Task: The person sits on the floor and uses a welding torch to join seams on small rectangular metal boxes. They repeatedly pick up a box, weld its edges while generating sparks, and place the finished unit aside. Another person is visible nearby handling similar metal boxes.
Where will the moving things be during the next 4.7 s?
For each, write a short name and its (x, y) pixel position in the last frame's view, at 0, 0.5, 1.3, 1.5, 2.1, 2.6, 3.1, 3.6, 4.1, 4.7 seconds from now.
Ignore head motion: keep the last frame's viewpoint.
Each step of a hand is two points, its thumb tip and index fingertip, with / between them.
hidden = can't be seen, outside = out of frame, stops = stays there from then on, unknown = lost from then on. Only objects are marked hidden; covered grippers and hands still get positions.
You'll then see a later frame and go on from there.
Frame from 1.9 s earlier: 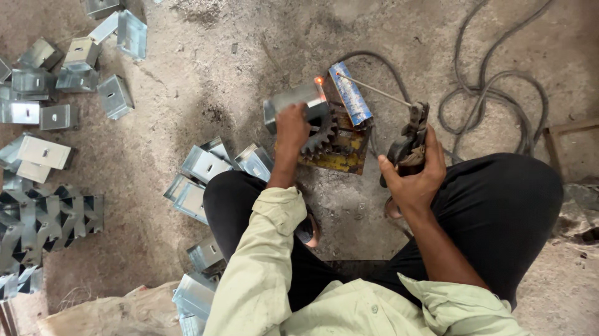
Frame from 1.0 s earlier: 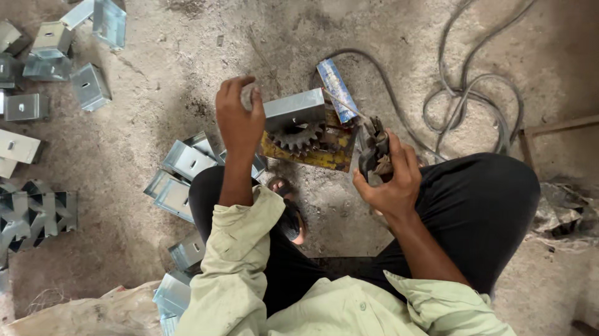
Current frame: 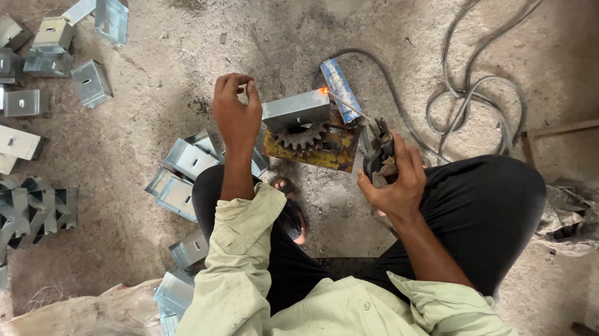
welding electrode holder with rod: (378, 154) (380, 150) (402, 153) (403, 149) (378, 155) (382, 155) (393, 152) (391, 151) (390, 149) (397, 146)
small galvanized metal box: (296, 110) (296, 110) (305, 105) (282, 64) (284, 98) stops
left hand: (249, 83)/(250, 81) (250, 82)/(250, 78) (302, 114)/(302, 93) (283, 80)/(275, 74) (284, 98)/(283, 103) (279, 100)/(281, 108) (229, 92)/(233, 103) (234, 91)/(237, 102) stops
right hand: (364, 170)/(393, 131) (364, 169)/(394, 131) (375, 165)/(418, 131) (376, 160)/(417, 128) (359, 171)/(395, 140) (360, 171)/(394, 139) (371, 167)/(411, 138) (369, 168)/(406, 137) (368, 167)/(401, 135) (373, 165)/(413, 132)

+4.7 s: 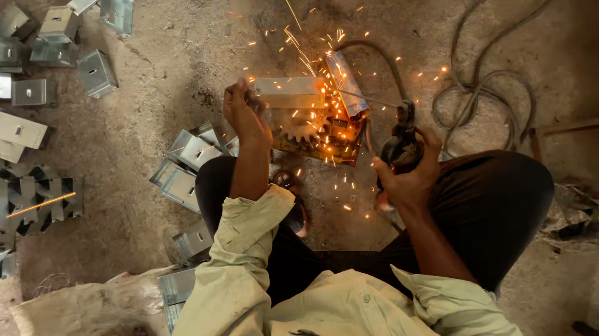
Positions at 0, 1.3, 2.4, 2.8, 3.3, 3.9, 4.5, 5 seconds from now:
welding electrode holder with rod: (402, 142) (413, 135) (423, 133) (413, 130) (419, 138) (425, 120) (448, 127) (405, 136)
small galvanized metal box: hidden hidden hidden (254, 230) (254, 230) (256, 239) (223, 68) (298, 95)
left hand: (239, 81)/(243, 90) (266, 94)/(270, 100) (76, 166)/(77, 159) (251, 256)/(243, 253) (255, 230)/(244, 232) (254, 239)/(258, 242) (213, 98)/(200, 76) (285, 99)/(289, 83)
right hand: (377, 160)/(419, 128) (385, 152)/(432, 125) (405, 145)/(436, 122) (400, 140)/(417, 127) (418, 117)/(414, 121) (432, 97)/(416, 98) (426, 135)/(451, 123) (378, 149)/(425, 120)

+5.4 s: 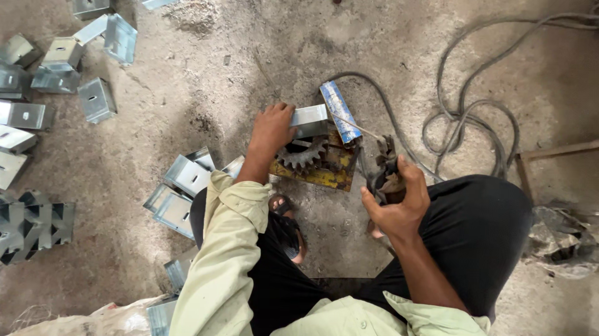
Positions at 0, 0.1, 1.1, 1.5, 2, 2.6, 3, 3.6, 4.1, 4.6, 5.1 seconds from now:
welding electrode holder with rod: (387, 174) (385, 175) (379, 176) (380, 172) (397, 169) (409, 174) (390, 177) (372, 172) (373, 170) (369, 169) (375, 165)
left hand: (295, 131)/(293, 107) (295, 129)/(293, 106) (237, 83)/(232, 71) (236, 82)/(228, 68) (287, 124)/(291, 133) (293, 117)/(287, 114) (288, 120)/(293, 118) (290, 99)/(291, 86) (259, 82)/(263, 74) (253, 79)/(255, 73) (251, 73)/(253, 61)
right hand: (367, 187)/(399, 159) (366, 187)/(397, 158) (362, 189)/(391, 161) (363, 188)/(392, 159) (375, 182)/(415, 155) (383, 187)/(427, 161) (367, 189)/(402, 161) (352, 187)/(385, 158) (350, 188)/(383, 158) (348, 184)/(379, 156) (353, 180)/(389, 152)

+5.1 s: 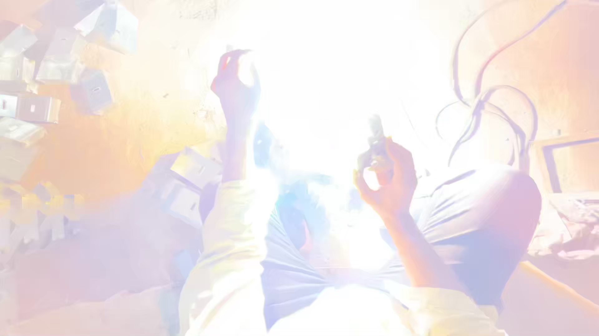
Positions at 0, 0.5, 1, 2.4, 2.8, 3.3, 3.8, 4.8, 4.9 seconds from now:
welding electrode holder with rod: (376, 152) (399, 154) (402, 154) (388, 158) (393, 160) (391, 155) (397, 157) (413, 151) (412, 151)
small galvanized metal box: (303, 114) (308, 111) (313, 130) (304, 112) stops
left hand: (250, 64)/(252, 51) (305, 123)/(299, 107) (320, 126)/(311, 98) (293, 115)/(286, 103) (250, 92)/(244, 86) (254, 93)/(247, 87) (253, 94)/(248, 88) (308, 126)/(296, 131) (325, 124)/(318, 139)
right hand: (355, 168)/(389, 139) (371, 165)/(415, 141) (373, 165)/(419, 141) (366, 175)/(397, 145) (372, 172)/(408, 142) (369, 172)/(404, 142) (372, 170)/(412, 143) (388, 161)/(432, 135) (387, 161)/(432, 136)

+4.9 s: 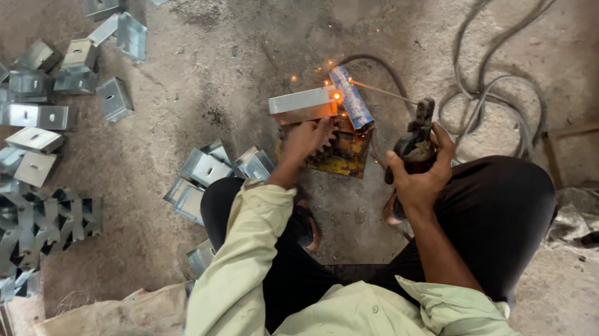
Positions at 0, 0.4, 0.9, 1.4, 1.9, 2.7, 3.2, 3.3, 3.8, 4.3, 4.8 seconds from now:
welding electrode holder with rod: (416, 142) (418, 143) (410, 152) (382, 160) (381, 159) (364, 167) (378, 160) (378, 159) (380, 155) (380, 154) (383, 158)
small galvanized metal box: (303, 105) (305, 100) (308, 116) (299, 116) stops
left hand: (327, 118)/(321, 133) (307, 98)/(310, 99) (300, 105)/(307, 103) (270, 72)/(268, 65) (253, 72)/(251, 68) (255, 73)/(252, 67) (250, 67)/(250, 64) (251, 68)/(250, 64) (250, 68)/(250, 62) (246, 69)/(244, 62) (227, 66)/(225, 60)
right hand: (391, 153)/(436, 126) (394, 155)/(438, 128) (384, 163)/(427, 135) (367, 176)/(396, 144) (367, 174)/(396, 143) (355, 180)/(372, 154) (366, 174)/(393, 144) (365, 172)/(393, 142) (364, 172)/(391, 141) (363, 175)/(392, 143) (368, 171)/(397, 141)

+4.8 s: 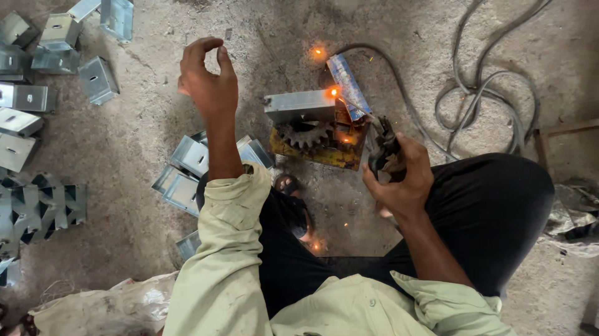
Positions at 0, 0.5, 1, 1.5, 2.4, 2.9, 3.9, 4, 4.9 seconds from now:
welding electrode holder with rod: (385, 151) (384, 151) (386, 148) (415, 135) (447, 141) (436, 144) (433, 144) (430, 143) (418, 151)
small galvanized metal box: (299, 106) (299, 106) (299, 106) (304, 103) (314, 127) hidden hidden hidden hidden
small galvanized metal box: hidden hidden hidden hidden hidden hidden (231, 211) (231, 211) (263, 234)
left hand: (222, 50)/(220, 42) (222, 50)/(222, 46) (222, 49)/(220, 42) (305, 119)/(296, 84) (317, 133)/(321, 125) (114, 110)/(56, 127) (259, 218)/(257, 215) (268, 222)/(265, 216) (246, 225)/(254, 225)
right hand: (368, 165)/(400, 134) (366, 165)/(396, 134) (366, 162)/(399, 133) (384, 150)/(429, 127) (422, 152)/(464, 134) (416, 154)/(448, 131) (444, 124)/(426, 130) (435, 123)/(420, 128) (438, 134)/(414, 144)

